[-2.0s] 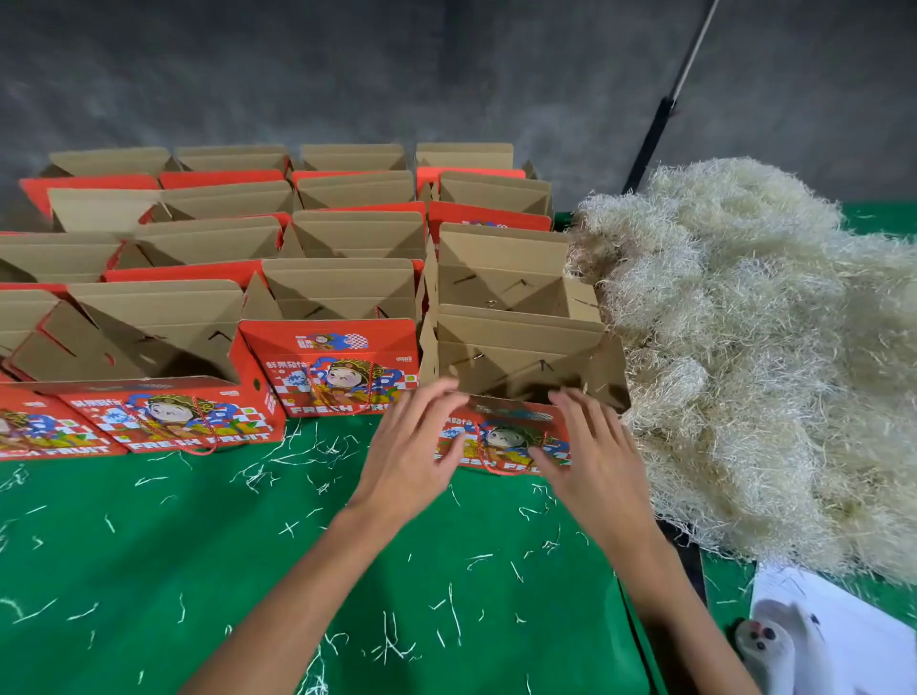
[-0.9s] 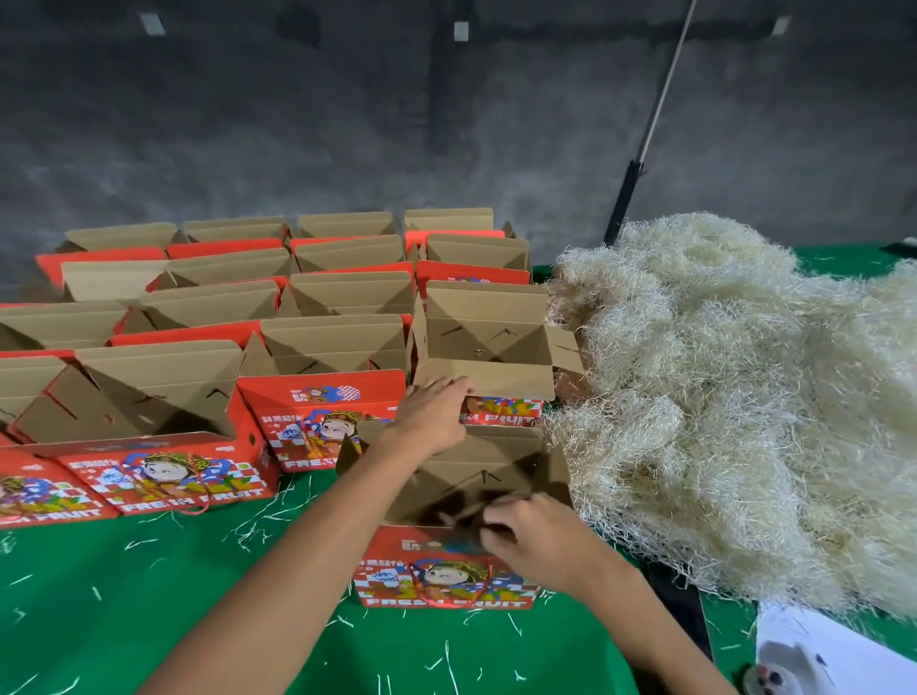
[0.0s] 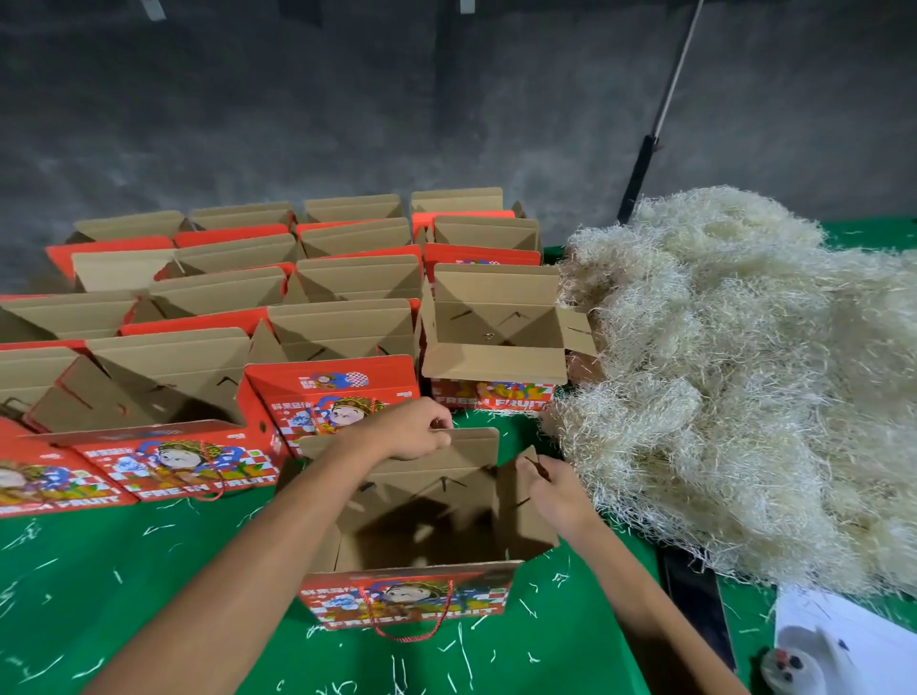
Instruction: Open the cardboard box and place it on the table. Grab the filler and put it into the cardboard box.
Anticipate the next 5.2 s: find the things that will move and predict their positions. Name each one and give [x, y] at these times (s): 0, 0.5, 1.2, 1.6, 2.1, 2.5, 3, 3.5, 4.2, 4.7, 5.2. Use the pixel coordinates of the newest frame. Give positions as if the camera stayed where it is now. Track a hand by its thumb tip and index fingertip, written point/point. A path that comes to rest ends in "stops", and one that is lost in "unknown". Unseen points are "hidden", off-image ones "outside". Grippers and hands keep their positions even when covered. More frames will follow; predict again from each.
red cardboard fruit box: [418, 533] [407, 515] stops
clump of shredded paper filler: hidden [619, 431] [607, 412] [556, 318] [443, 304] [393, 344] [375, 368] [375, 361] [414, 346] [391, 347] [363, 368]
left hand: [451, 437]/[452, 440] [606, 418]/[611, 403] [579, 409]/[575, 417] [510, 312]/[530, 341] [437, 290]/[378, 307] [345, 305]/[348, 316] [337, 332]/[329, 339] [294, 304]/[273, 338] [294, 313]/[293, 329] [386, 328]/[351, 350] [342, 329]/[355, 348]
right hand: [522, 458]/[524, 481] [609, 432]/[630, 402] [636, 396]/[633, 380] [582, 282]/[587, 285] [495, 271]/[509, 275] [427, 281]/[433, 294] [396, 290]/[401, 346] [438, 272]/[454, 326] [530, 276]/[518, 294] [406, 340]/[406, 312] [367, 308]/[423, 302]

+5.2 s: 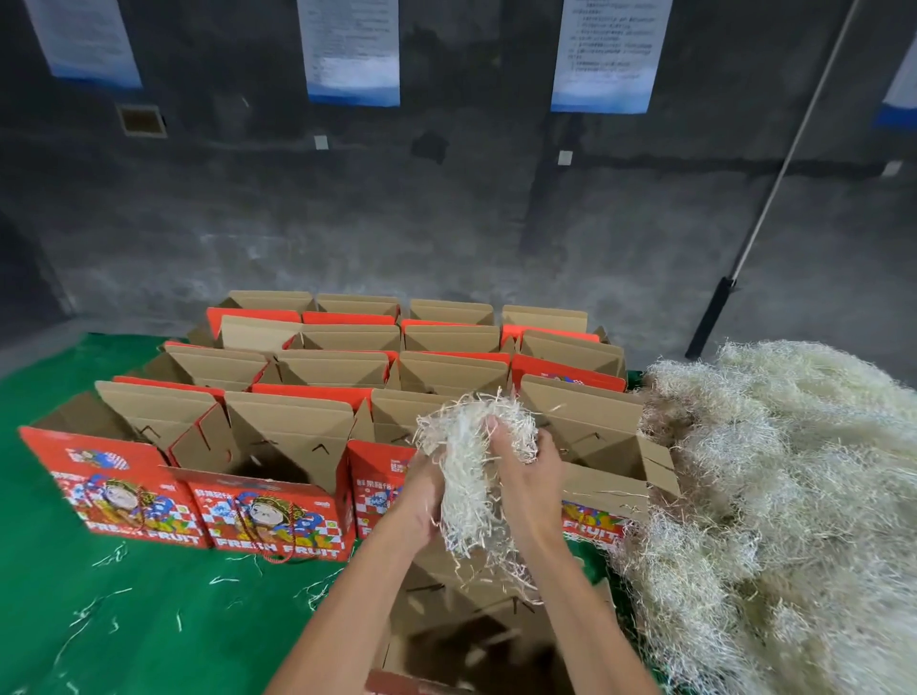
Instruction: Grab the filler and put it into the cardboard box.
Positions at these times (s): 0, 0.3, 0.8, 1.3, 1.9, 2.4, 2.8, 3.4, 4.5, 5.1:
clump of shredded paper filler: [470, 470] [475, 472] [453, 479] [458, 479] [479, 470] [468, 463] [468, 469] [471, 463] [481, 467] [498, 493]
left hand: [458, 431]/[459, 448] [435, 409]/[428, 419] [372, 417]/[368, 452] [338, 429]/[335, 449] [443, 423]/[411, 410] [438, 407]/[449, 399] [411, 394]/[405, 400] [386, 394]/[378, 406] [452, 402]/[434, 402] [473, 419]/[437, 405]
right hand: [493, 420]/[531, 418] [491, 420]/[525, 419] [511, 414]/[539, 426] [557, 401]/[592, 425] [529, 372]/[534, 390] [484, 416]/[497, 415] [528, 407]/[520, 422] [578, 402]/[570, 446] [517, 425]/[504, 407] [520, 422]/[528, 421]

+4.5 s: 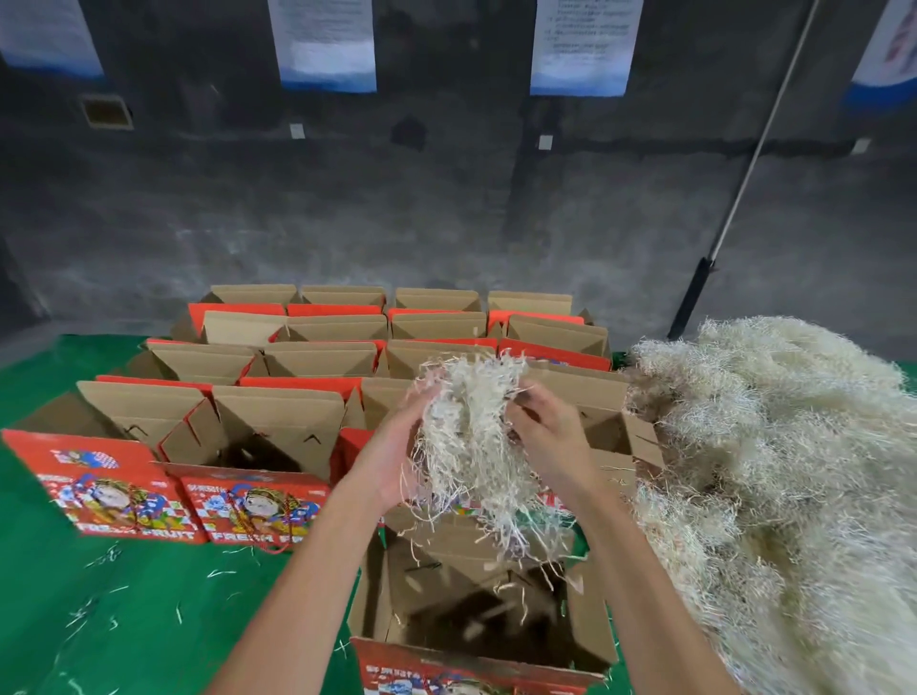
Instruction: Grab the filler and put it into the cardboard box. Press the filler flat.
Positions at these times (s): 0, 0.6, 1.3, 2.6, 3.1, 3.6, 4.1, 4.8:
clump of shredded paper filler: [473, 444] [491, 468] [470, 478] [481, 474] [489, 530] [469, 608] [468, 628] [463, 642]
left hand: [442, 382]/[425, 385] [464, 397]/[428, 388] [426, 427]/[415, 444] [368, 417]/[357, 426] [437, 439]/[429, 438] [455, 571]/[451, 552] [442, 611]/[450, 608] [421, 657]/[427, 654]
right hand: [506, 402]/[494, 385] [510, 399]/[517, 399] [555, 397]/[550, 418] [619, 417]/[612, 435] [574, 428]/[575, 432] [498, 536]/[483, 534] [490, 594]/[478, 609] [477, 670]/[473, 667]

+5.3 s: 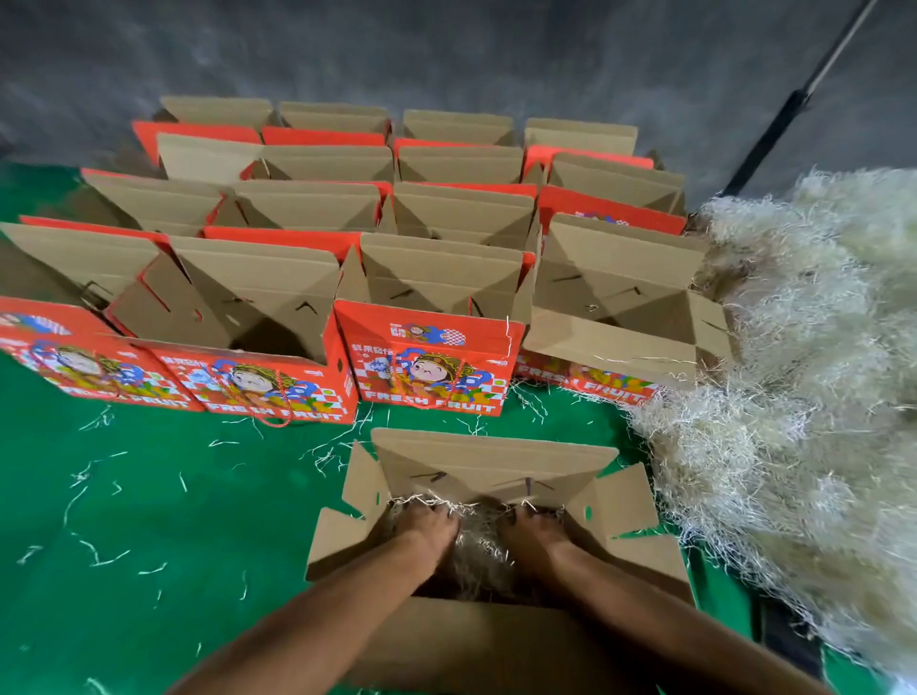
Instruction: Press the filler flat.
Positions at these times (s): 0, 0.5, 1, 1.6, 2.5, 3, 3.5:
left hand: [418, 551]/[449, 505] [429, 525]/[433, 525] [417, 552]/[430, 532] [431, 538]/[436, 528] [425, 549]/[457, 528] unknown
right hand: [513, 552]/[510, 520] [523, 527]/[511, 524] [480, 582]/[454, 533] [521, 546]/[508, 536] [498, 585]/[500, 520] unknown

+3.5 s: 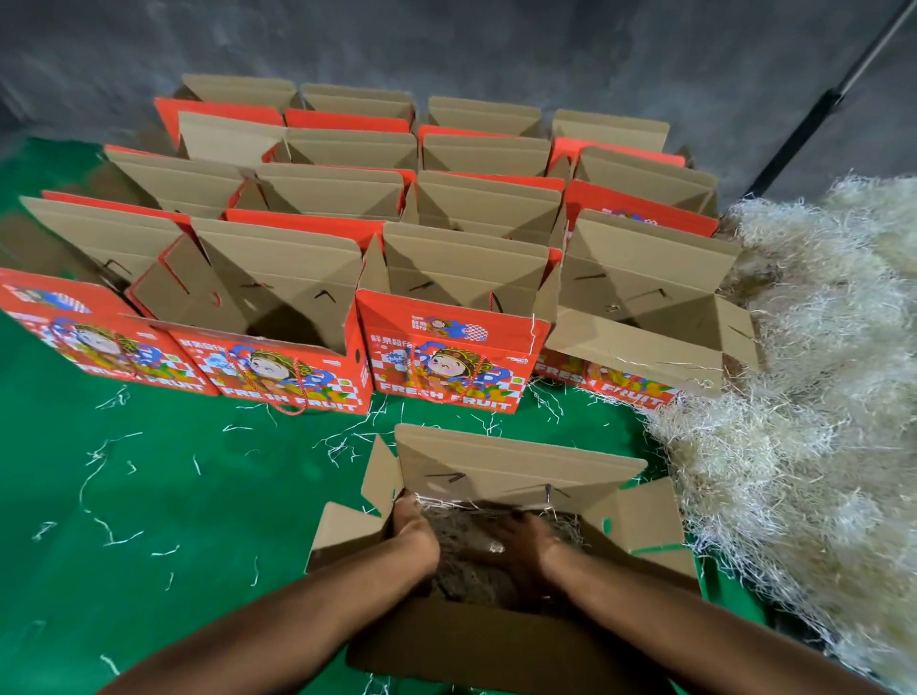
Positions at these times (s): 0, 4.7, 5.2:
left hand: [429, 528]/[441, 506] [428, 564]/[427, 557] [433, 548]/[460, 523]
right hand: [501, 601]/[462, 549] [514, 580]/[512, 558] [519, 549]/[510, 526]

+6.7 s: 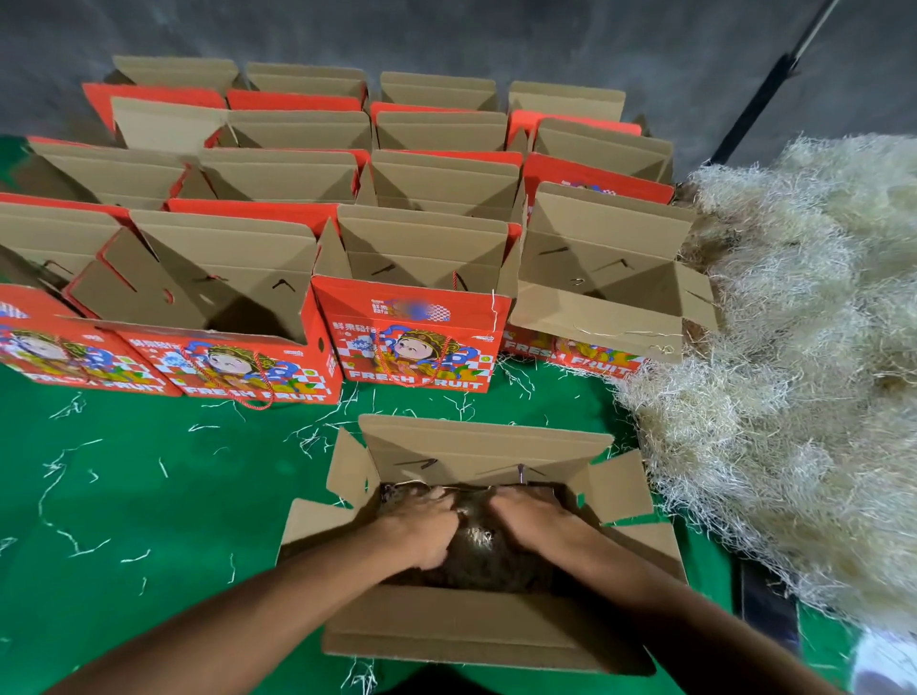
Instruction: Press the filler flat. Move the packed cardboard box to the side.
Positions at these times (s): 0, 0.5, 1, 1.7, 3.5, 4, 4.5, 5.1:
red cardboard fruit box: [477, 545] [477, 545] [477, 545] [493, 540] outside stops
clump of shredded paper filler: [477, 542] [474, 536] [476, 529] outside outside outside hidden hidden
red cardboard fruit box: [415, 298] [415, 298] [415, 298] [415, 298] [415, 298] [415, 298] [402, 300] [425, 348]
left hand: [425, 540]/[438, 517] [423, 537]/[426, 516] [445, 550]/[435, 545] [513, 460]/[539, 406] [183, 403]/[166, 440] [228, 371]/[210, 402] [472, 288]/[489, 269] [474, 362]/[501, 351]
right hand: [504, 517]/[492, 507] [530, 511]/[525, 504] [535, 582]/[551, 553] [613, 447]/[608, 432] [143, 516]/[106, 507] unknown

